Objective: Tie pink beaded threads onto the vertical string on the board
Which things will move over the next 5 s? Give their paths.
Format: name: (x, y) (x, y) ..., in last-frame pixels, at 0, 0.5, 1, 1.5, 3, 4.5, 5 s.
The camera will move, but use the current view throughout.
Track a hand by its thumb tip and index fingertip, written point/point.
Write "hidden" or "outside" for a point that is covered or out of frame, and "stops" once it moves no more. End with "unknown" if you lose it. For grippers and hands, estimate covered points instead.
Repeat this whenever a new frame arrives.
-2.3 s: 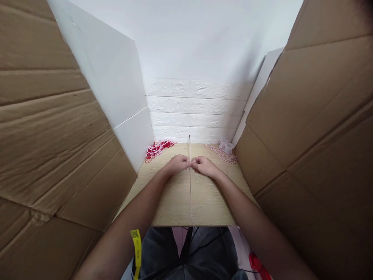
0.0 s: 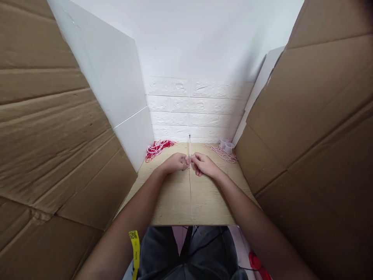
left hand: (188, 168)/(189, 166) (191, 171)/(190, 164) (196, 162)/(193, 165) (196, 157)/(190, 162) (190, 155)/(186, 159) stops
right hand: (190, 158)/(192, 163) (193, 155)/(192, 159) (194, 158)/(190, 154) (189, 161)/(188, 151) (191, 159)/(191, 151) (196, 158)/(194, 151) (205, 153)/(203, 144)

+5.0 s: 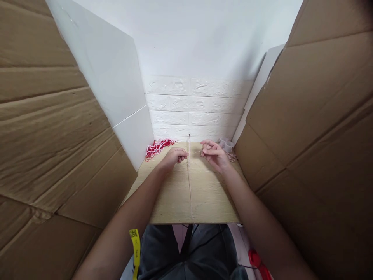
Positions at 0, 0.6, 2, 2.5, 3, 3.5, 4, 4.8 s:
left hand: (188, 157)/(184, 160) (189, 159)/(183, 161) (192, 162)/(188, 166) (191, 160)/(189, 165) (197, 162)/(200, 161) (196, 159)/(197, 158) (201, 168)/(207, 160) (193, 160)/(197, 157)
right hand: (204, 152)/(203, 143) (222, 144)/(223, 135) (212, 150)/(211, 148) (215, 164)/(218, 163) (200, 156)/(201, 157) (199, 155)/(200, 153) (200, 153)/(201, 150) (211, 147)/(212, 146)

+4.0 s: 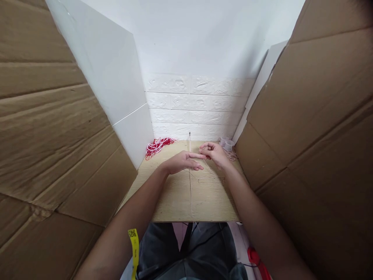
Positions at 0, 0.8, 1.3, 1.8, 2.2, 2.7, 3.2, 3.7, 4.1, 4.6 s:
thin pink beaded thread: (197, 157) (199, 158) (191, 162) (196, 158) (193, 161) (193, 165) (193, 168) (192, 169) (192, 169) (188, 166)
left hand: (201, 166)/(207, 158) (193, 159)/(197, 156) (191, 153)/(193, 149) (194, 160)/(198, 156) (195, 164)/(198, 160) (191, 163)/(185, 166) (188, 167)/(187, 169) (188, 171)/(187, 170) (188, 174)/(189, 174) unknown
right hand: (200, 152)/(201, 149) (211, 146)/(212, 144) (193, 169)/(199, 179) (200, 155)/(206, 158) (194, 157)/(194, 157) (200, 169)/(204, 171) (203, 174)/(207, 173) (198, 173)/(202, 173) stops

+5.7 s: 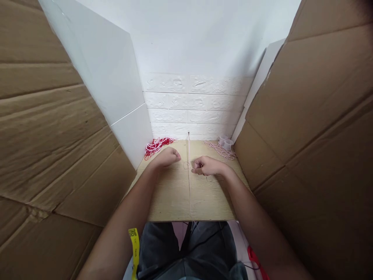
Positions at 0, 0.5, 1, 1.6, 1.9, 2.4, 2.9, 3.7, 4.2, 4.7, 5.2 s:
thin pink beaded thread: (187, 165) (185, 163) (185, 164) (189, 162) (189, 162) (190, 161) (191, 162) (190, 169) (192, 172) stops
left hand: (179, 161)/(179, 161) (168, 144)/(167, 145) (163, 141)/(162, 141) (188, 155)/(180, 164) (186, 156)/(178, 165) (188, 154)/(179, 163) (187, 157)/(179, 164) (188, 172)/(185, 173) (187, 175)/(186, 174) (188, 171)/(183, 172) (188, 175)/(186, 176)
right hand: (194, 173)/(200, 172) (193, 171)/(196, 171) (196, 172)/(194, 172) (194, 154)/(199, 159) (195, 155)/(199, 160) (195, 152)/(199, 160) (201, 154)/(205, 160) (195, 169)/(200, 171) (199, 177)/(200, 175) (197, 177)/(199, 175) (197, 177)/(196, 177)

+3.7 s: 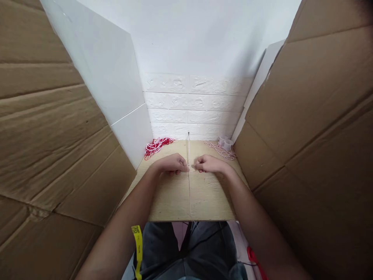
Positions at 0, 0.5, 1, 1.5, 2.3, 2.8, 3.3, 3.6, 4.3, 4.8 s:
left hand: (188, 172)/(185, 173) (187, 175)/(186, 174) (188, 171)/(183, 172) (188, 175)/(186, 176) (187, 175)/(185, 176) (185, 174)/(182, 174) (187, 171)/(186, 173) (186, 171)/(186, 174) (181, 167)/(180, 169) (180, 165)/(178, 167)
right hand: (195, 169)/(200, 171) (198, 177)/(199, 175) (197, 177)/(198, 175) (197, 177)/(196, 177) (196, 177)/(194, 176) (197, 176)/(196, 175) (192, 177)/(192, 174) (195, 174)/(193, 174) (197, 170)/(198, 170) (198, 167)/(200, 168)

